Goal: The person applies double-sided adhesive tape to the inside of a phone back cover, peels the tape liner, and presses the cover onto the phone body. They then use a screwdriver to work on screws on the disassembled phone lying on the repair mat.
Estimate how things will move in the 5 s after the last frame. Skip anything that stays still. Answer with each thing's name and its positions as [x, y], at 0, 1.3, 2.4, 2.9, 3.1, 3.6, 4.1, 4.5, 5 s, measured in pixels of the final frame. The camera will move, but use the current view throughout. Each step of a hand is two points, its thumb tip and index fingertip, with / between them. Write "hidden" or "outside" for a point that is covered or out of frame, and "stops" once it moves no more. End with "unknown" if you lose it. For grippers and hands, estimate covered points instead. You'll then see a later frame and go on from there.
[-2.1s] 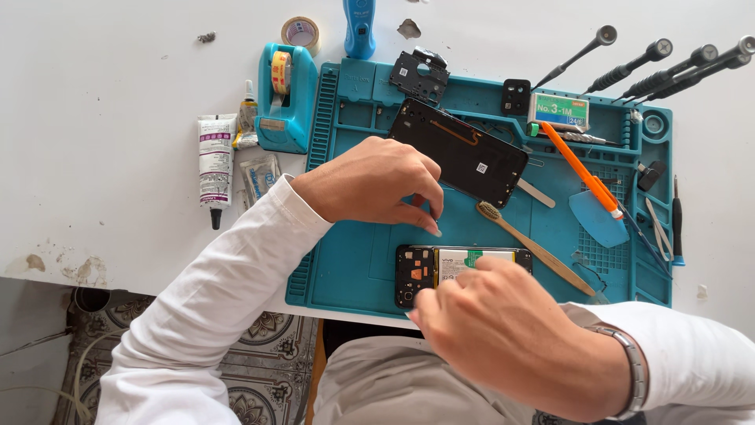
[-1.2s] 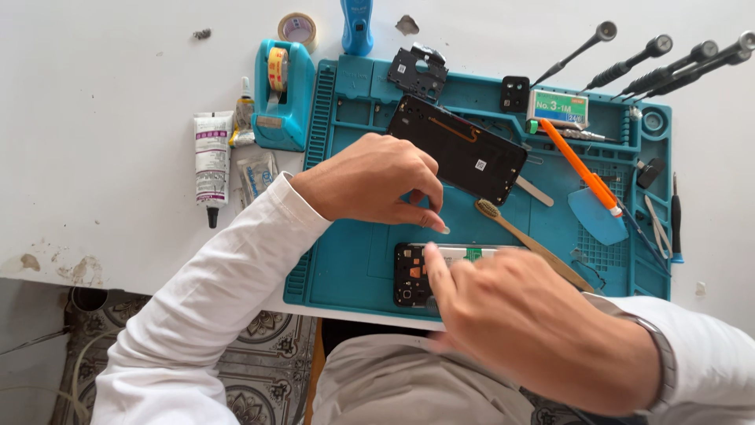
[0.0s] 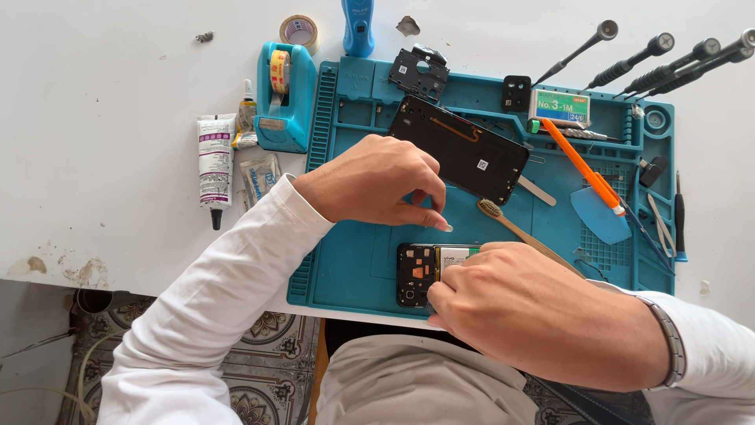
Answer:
black precision screwdriver: hidden hidden hidden [475, 266] [483, 217] [465, 252] [431, 279] hidden hidden
left hand: [441, 235]/[431, 214] [440, 235]/[428, 212] [438, 224]/[435, 206] [419, 232]/[436, 227] [442, 242]/[441, 228] [430, 216]/[420, 208] [424, 222]/[420, 211] [430, 225]/[420, 211] [436, 226]/[425, 210]
right hand: [440, 328]/[485, 316] [461, 315]/[452, 291] [443, 334]/[477, 312] [472, 287]/[496, 270] [477, 239]/[497, 219] [457, 273]/[467, 249] [434, 300]/[452, 277] [425, 296]/[463, 290] [451, 305]/[454, 286]

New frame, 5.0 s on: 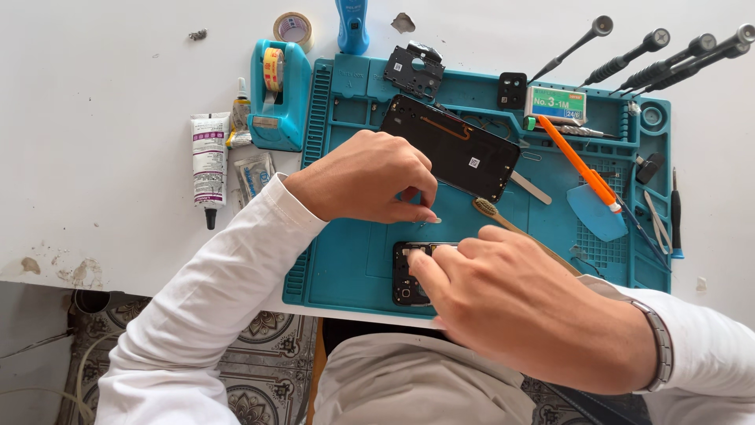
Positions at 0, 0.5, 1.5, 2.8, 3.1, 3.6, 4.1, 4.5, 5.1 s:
black precision screwdriver: hidden hidden hidden hidden [471, 223] [481, 213] [414, 286] hidden hidden
left hand: [430, 224]/[420, 208] [432, 221]/[422, 206] [431, 223]/[419, 207] [432, 222]/[419, 207] [415, 227]/[429, 213] [427, 224]/[425, 215] stops
right hand: [445, 304]/[448, 285] [460, 298]/[473, 291] [453, 306]/[446, 300] [431, 319]/[438, 266] [460, 244]/[490, 232] [458, 234]/[488, 224] [414, 304]/[445, 290] [412, 303]/[444, 290] [417, 301]/[443, 298]

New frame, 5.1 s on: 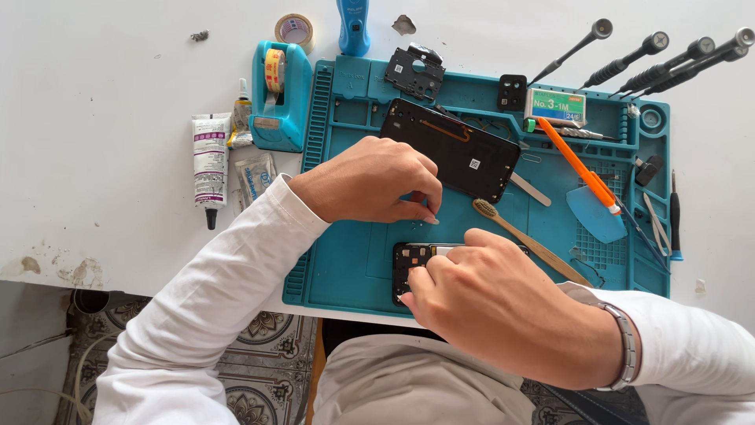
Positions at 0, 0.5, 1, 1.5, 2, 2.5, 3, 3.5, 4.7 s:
left hand: [428, 219]/[424, 211] [497, 150]/[471, 147] unknown
right hand: [418, 302]/[443, 299] [420, 320]/[430, 315] [419, 333]/[429, 327] [419, 337]/[423, 323] [394, 323]/[420, 311] [399, 308]/[433, 299] [395, 288]/[334, 222] [397, 295]/[334, 265] [397, 301]/[433, 292]

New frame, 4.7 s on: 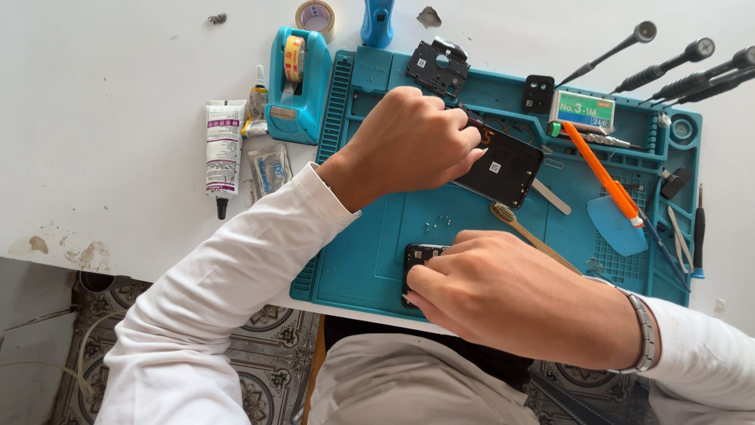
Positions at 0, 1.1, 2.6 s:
right hand: [412, 308]/[451, 302] [407, 309]/[459, 308] [443, 325]/[468, 298]

